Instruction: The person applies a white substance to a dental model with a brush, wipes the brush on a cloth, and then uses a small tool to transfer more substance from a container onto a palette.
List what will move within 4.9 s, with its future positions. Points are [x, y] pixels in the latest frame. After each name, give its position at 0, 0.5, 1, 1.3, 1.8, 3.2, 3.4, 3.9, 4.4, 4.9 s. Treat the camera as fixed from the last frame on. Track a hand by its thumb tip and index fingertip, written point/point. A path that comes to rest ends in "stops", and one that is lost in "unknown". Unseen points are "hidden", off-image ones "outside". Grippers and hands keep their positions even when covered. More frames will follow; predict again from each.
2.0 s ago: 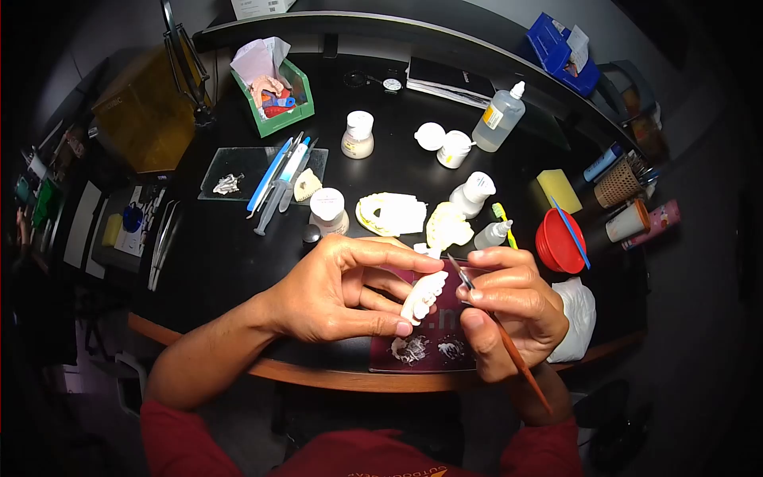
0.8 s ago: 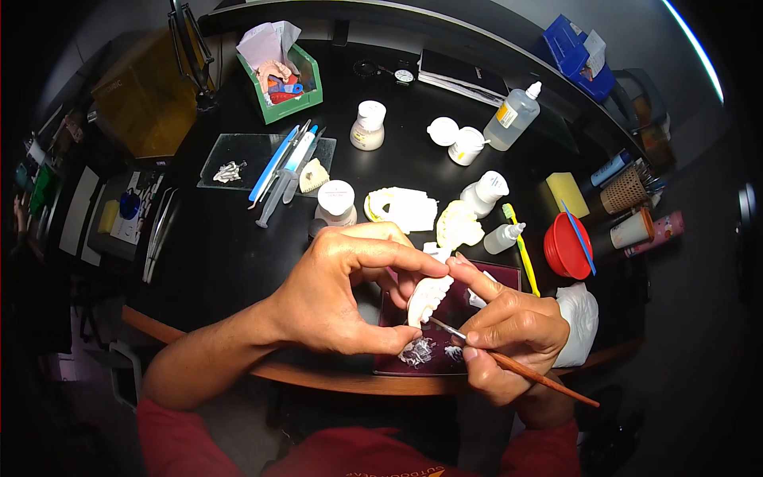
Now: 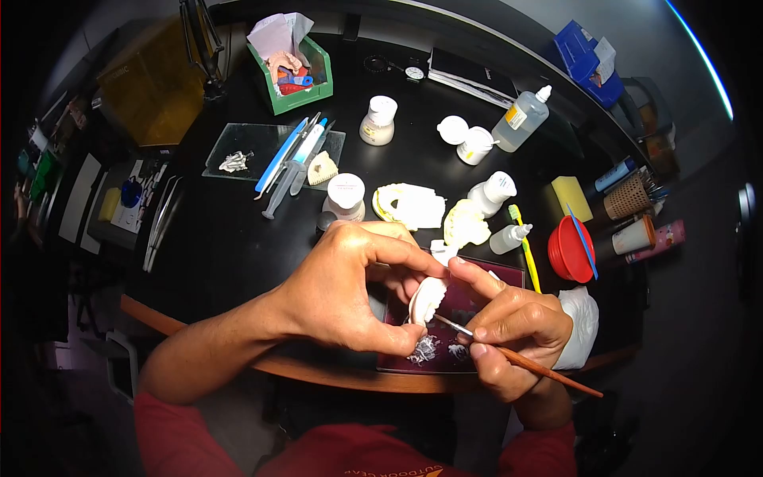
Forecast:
pale plaster dental model: [427, 301] [424, 303] [424, 302] [428, 300] [435, 296] [436, 286] [436, 289] [436, 294] stops
thin brush with orange-brown handle: [517, 358] [508, 370] [507, 374] [525, 358] [539, 342] [507, 403] [507, 403] [507, 404] [505, 403] [512, 401]
right hand: [477, 343]/[479, 340] [464, 345]/[467, 346] [461, 350]/[466, 354] [483, 339]/[488, 338] [501, 322]/[503, 318] [480, 377]/[488, 375] [479, 376]/[487, 374] [475, 377]/[485, 375] [474, 376]/[484, 374] [490, 377]/[497, 377]

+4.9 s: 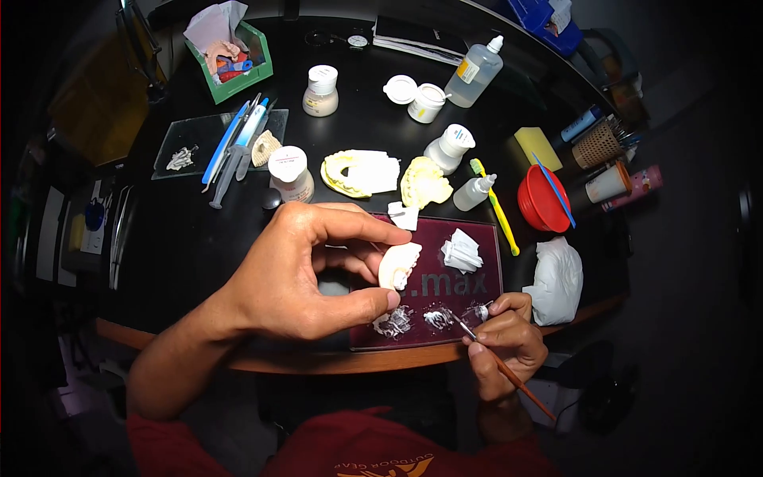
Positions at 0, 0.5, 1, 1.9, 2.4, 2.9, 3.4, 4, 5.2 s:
thin brush with orange-brown handle: [502, 366] [503, 375] [496, 375] [502, 379] [500, 376] [496, 373] [608, 225] [613, 320] [501, 369]
left hand: [384, 302]/[405, 240] [385, 312]/[415, 247] [383, 305]/[410, 242] [382, 287]/[404, 226] [385, 295]/[404, 224] [391, 294]/[409, 227] [386, 294]/[404, 226] [393, 297]/[414, 224] [386, 293]/[403, 221]
right hand: [474, 343]/[481, 342] [463, 350]/[475, 339] [462, 345]/[469, 345] [464, 347]/[473, 342] [464, 345]/[475, 342] [459, 345]/[470, 345] [574, 206]/[578, 207] [591, 294]/[595, 298] [467, 344]/[472, 340]

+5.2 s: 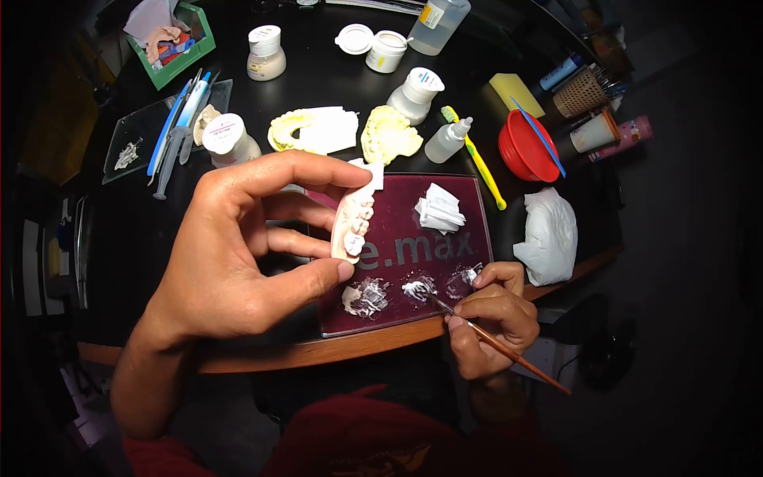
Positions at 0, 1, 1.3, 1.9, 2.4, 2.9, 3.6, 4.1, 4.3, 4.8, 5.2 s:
pale plaster dental model: [353, 222] [354, 225] [354, 229] [356, 235] stops
thin brush with orange-brown handle: [497, 345] [491, 339] [491, 339] [513, 295] [478, 314] stops
left hand: [345, 271]/[357, 178] [344, 277]/[356, 184] [343, 278]/[362, 188] [338, 273]/[365, 201] [335, 271]/[365, 206] stops
right hand: [455, 318]/[461, 313] [441, 316]/[447, 311] [444, 316]/[449, 311] [437, 286]/[439, 275] [407, 286]/[407, 283] stops

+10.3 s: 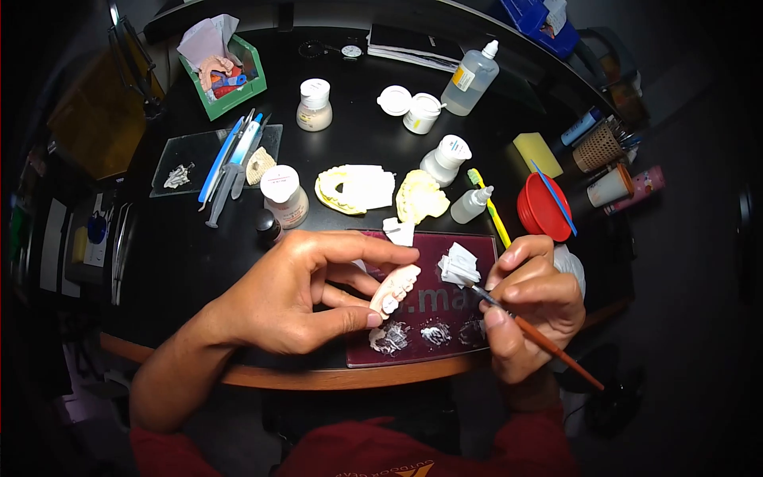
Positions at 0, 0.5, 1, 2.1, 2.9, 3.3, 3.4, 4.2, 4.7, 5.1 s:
pale plaster dental model: [393, 291] [382, 266] [381, 268] [384, 286] [381, 288] stops
thin brush with orange-brown handle: [538, 337] [500, 382] [496, 377] [506, 325] [479, 345] stops
left hand: [376, 320]/[407, 256] [370, 301]/[386, 224] [373, 303]/[385, 224] [368, 317]/[397, 255] [360, 316]/[399, 264] stops
right hand: [483, 314]/[499, 306] [458, 362]/[469, 356] [448, 358]/[459, 353] [459, 328]/[461, 315] [427, 328]/[427, 325] stops

